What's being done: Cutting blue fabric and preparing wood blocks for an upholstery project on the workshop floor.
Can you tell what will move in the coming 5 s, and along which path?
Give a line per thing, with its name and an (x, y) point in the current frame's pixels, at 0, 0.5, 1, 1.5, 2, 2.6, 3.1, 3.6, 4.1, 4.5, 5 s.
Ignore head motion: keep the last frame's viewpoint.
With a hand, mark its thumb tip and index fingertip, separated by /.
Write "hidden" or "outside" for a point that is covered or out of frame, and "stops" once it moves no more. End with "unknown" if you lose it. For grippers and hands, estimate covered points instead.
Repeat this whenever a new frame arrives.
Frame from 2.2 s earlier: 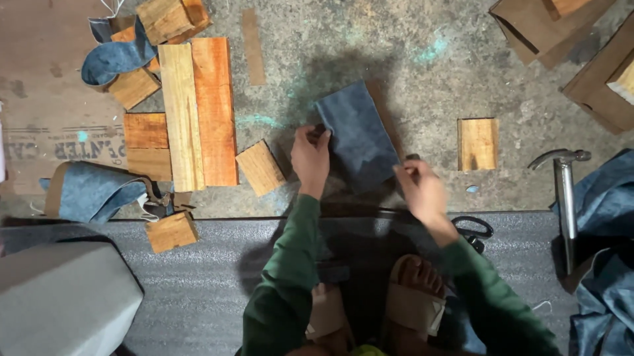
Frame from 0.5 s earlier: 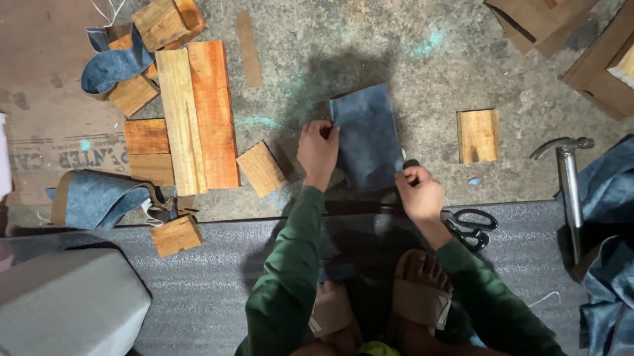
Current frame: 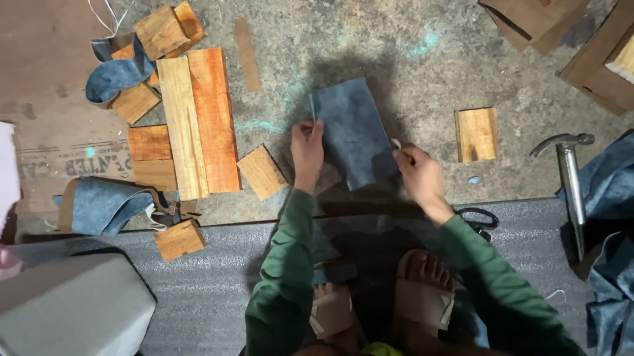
small blue fabric piece with brown backing: (354, 133) (336, 134) (331, 137) (333, 141) (336, 143) (334, 146) (328, 150) (324, 146) (317, 144) stops
black-handled scissors: (468, 220) (444, 220) (422, 235) (397, 224) (398, 217) (388, 209) (374, 194) (367, 182) (361, 173) (347, 158) (338, 146)
left hand: (324, 124)/(315, 126) (333, 160)/(316, 155) (339, 175)/(334, 172) (340, 181)/(336, 182) (342, 184)/(339, 183) (343, 186)/(339, 186) (341, 189)/(339, 185) (311, 160)/(310, 180) (308, 159)/(309, 176) stops
right hand: (398, 154)/(402, 154) (479, 249)/(474, 222) (469, 259)/(459, 263) (422, 258)/(415, 257) (426, 248)/(420, 259) (411, 249)/(417, 251) (405, 223)/(401, 226) (398, 211)/(397, 213) (381, 205)/(387, 202) (370, 187)/(374, 184) (366, 176)/(364, 170)

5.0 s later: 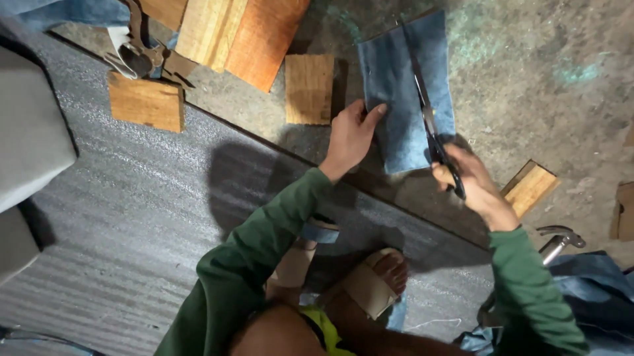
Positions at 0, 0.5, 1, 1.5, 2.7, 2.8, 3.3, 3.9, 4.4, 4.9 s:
small blue fabric piece with brown backing: (407, 91) (408, 93) (400, 144) (414, 149) (419, 136) (419, 132) (420, 141) (422, 145) (428, 140) (428, 119)
black-handled scissors: (429, 117) (422, 111) (532, 102) (532, 102) (532, 102) (532, 102) (532, 102) (532, 102) (532, 102) (530, 107)
small wood block with dark streak: (529, 188) (529, 188) (529, 188) (529, 188) (420, 160) (416, 152) (423, 144) (426, 127) stops
left hand: (384, 106)/(371, 121) (382, 108)/(375, 116) (377, 131)/(392, 138) (409, 164)/(401, 137) (360, 144)/(359, 106) (355, 137)/(352, 106) (367, 147)/(359, 135) (379, 140)/(369, 129) (410, 147)/(401, 141) (384, 123)/(373, 110)
right hand: (432, 171)/(431, 160) (421, 163)/(427, 165) (460, 181)/(477, 163) (416, 197)/(429, 195) (435, 198)/(454, 151) (425, 194)/(446, 146) (393, 166)/(443, 156) (445, 168)/(472, 167) (435, 170)/(443, 169) (516, 164)/(531, 158)

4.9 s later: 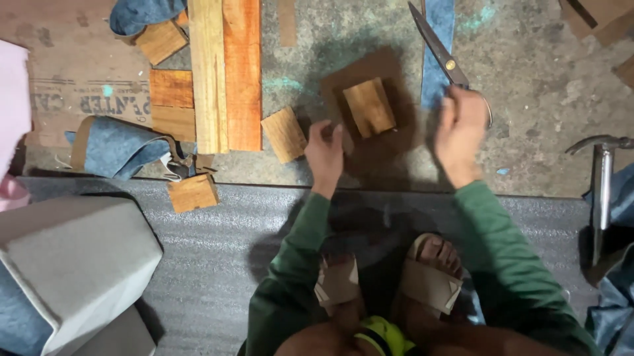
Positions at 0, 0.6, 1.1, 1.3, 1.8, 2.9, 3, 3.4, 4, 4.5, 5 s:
small blue fabric piece with brown backing: (369, 111) (372, 109) (372, 110) (371, 113) (369, 113) (371, 114) (371, 113) (369, 111) (377, 109) (366, 105) (366, 94)
black-handled scissors: (452, 67) (457, 166) (404, 222) (393, 213) (384, 214) (374, 173) (370, 165) (357, 147) (495, 121) stops
thin blue fabric strip: hidden hidden hidden hidden hidden hidden hidden hidden (208, 143) (183, 144) (183, 144)
left hand: (341, 128)/(330, 125) (351, 164)/(338, 156) (350, 167)/(339, 167) (349, 168)/(337, 169) (346, 169)/(335, 170) (349, 172)/(333, 174) (349, 173)/(333, 174) (349, 174)/(334, 175) (222, 147)/(211, 147) (352, 117)/(324, 110) (355, 116)/(350, 119)
right hand: (444, 105)/(448, 95) (471, 197)/(464, 200) (417, 248)/(415, 259) (399, 246)/(400, 248) (392, 246)/(390, 251) (383, 211)/(380, 209) (382, 202)/(378, 201) (363, 177)/(363, 183) (465, 163)/(491, 161) (388, 108)/(409, 88) (369, 127)/(381, 105)

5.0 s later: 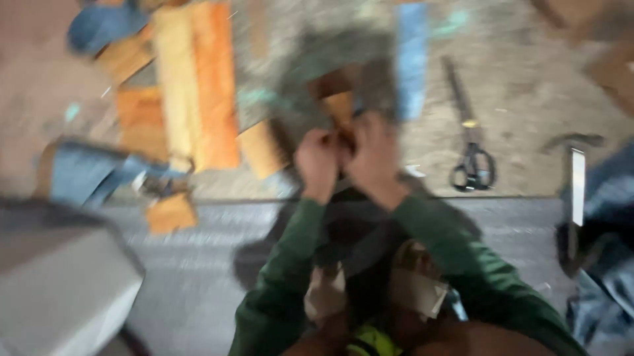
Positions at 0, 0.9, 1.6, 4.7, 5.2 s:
small blue fabric piece with brown backing: (342, 107) (335, 122) (368, 125) outside outside
small wood block with dark streak: (340, 112) (342, 121) (380, 119) outside outside
left hand: (332, 132)/(327, 134) (321, 144)/(308, 138) (374, 131)/(360, 132) unknown
right hand: (346, 142)/(356, 120) (340, 151)/(354, 117) (407, 123)/(412, 120) outside outside

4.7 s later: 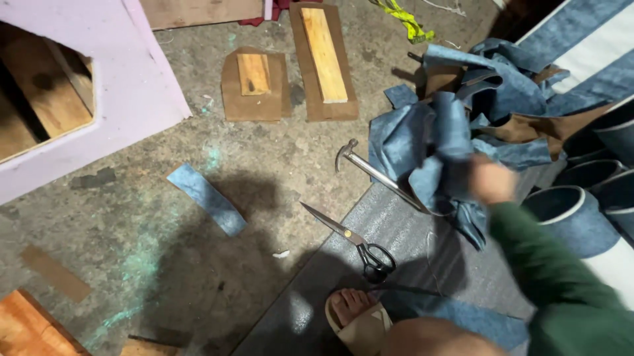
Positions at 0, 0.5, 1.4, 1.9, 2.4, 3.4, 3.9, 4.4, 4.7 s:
black-handled scissors: (350, 235) (350, 235) (350, 235) (350, 235) (350, 235) (350, 235) (348, 211) (352, 207) (352, 207)
large blue fabric sheet: (451, 138) (603, 158) (232, 293) (251, 305) (251, 311) (178, 272) (177, 267) (174, 259) (180, 250)
right hand: (464, 171)/(467, 149) (625, 187)/(625, 169) (318, 261)/(303, 236) (323, 234)/(301, 231) (316, 239)/(322, 236) (280, 202)/(283, 198) (333, 226)/(333, 211) (276, 206)/(281, 187) (282, 203)/(289, 191)

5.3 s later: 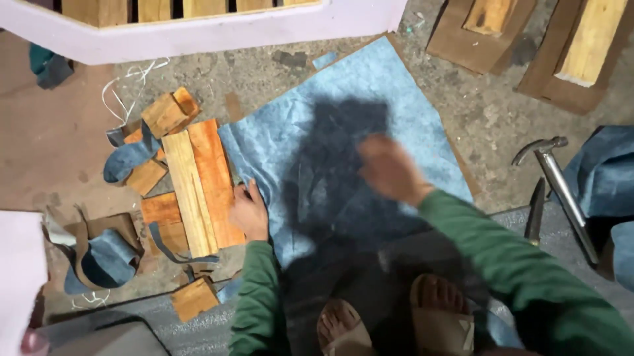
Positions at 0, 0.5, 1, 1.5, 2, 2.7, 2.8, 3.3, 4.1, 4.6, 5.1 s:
large blue fabric sheet: (342, 168) (332, 150) (331, 148) (342, 153) (346, 136) (337, 157) (334, 164) (323, 167) (323, 167) (323, 162) (335, 157)
wooden frame covered in pink foam: (208, 25) (208, 25) (208, 25) outside outside (212, 40) (212, 40) (212, 40) (218, 82) (172, 2) (172, 2)
left hand: (253, 180)/(248, 190) (249, 177)/(244, 188) (249, 179)/(247, 191) (251, 174)/(245, 179) (247, 175)/(243, 181) (267, 221)/(246, 210) (267, 221)/(246, 210) (218, 166)/(196, 154) (92, 60)/(48, 45) (199, 148)/(179, 140) (262, 227)/(253, 228)
right hand: (365, 174)/(364, 152) (373, 121)/(378, 85) (370, 65)/(380, 35) outside outside (455, 194)/(476, 177) (454, 202)/(473, 187) (457, 98)/(475, 81) (352, 18)/outside (412, 175)/(424, 156) (444, 180)/(458, 177)

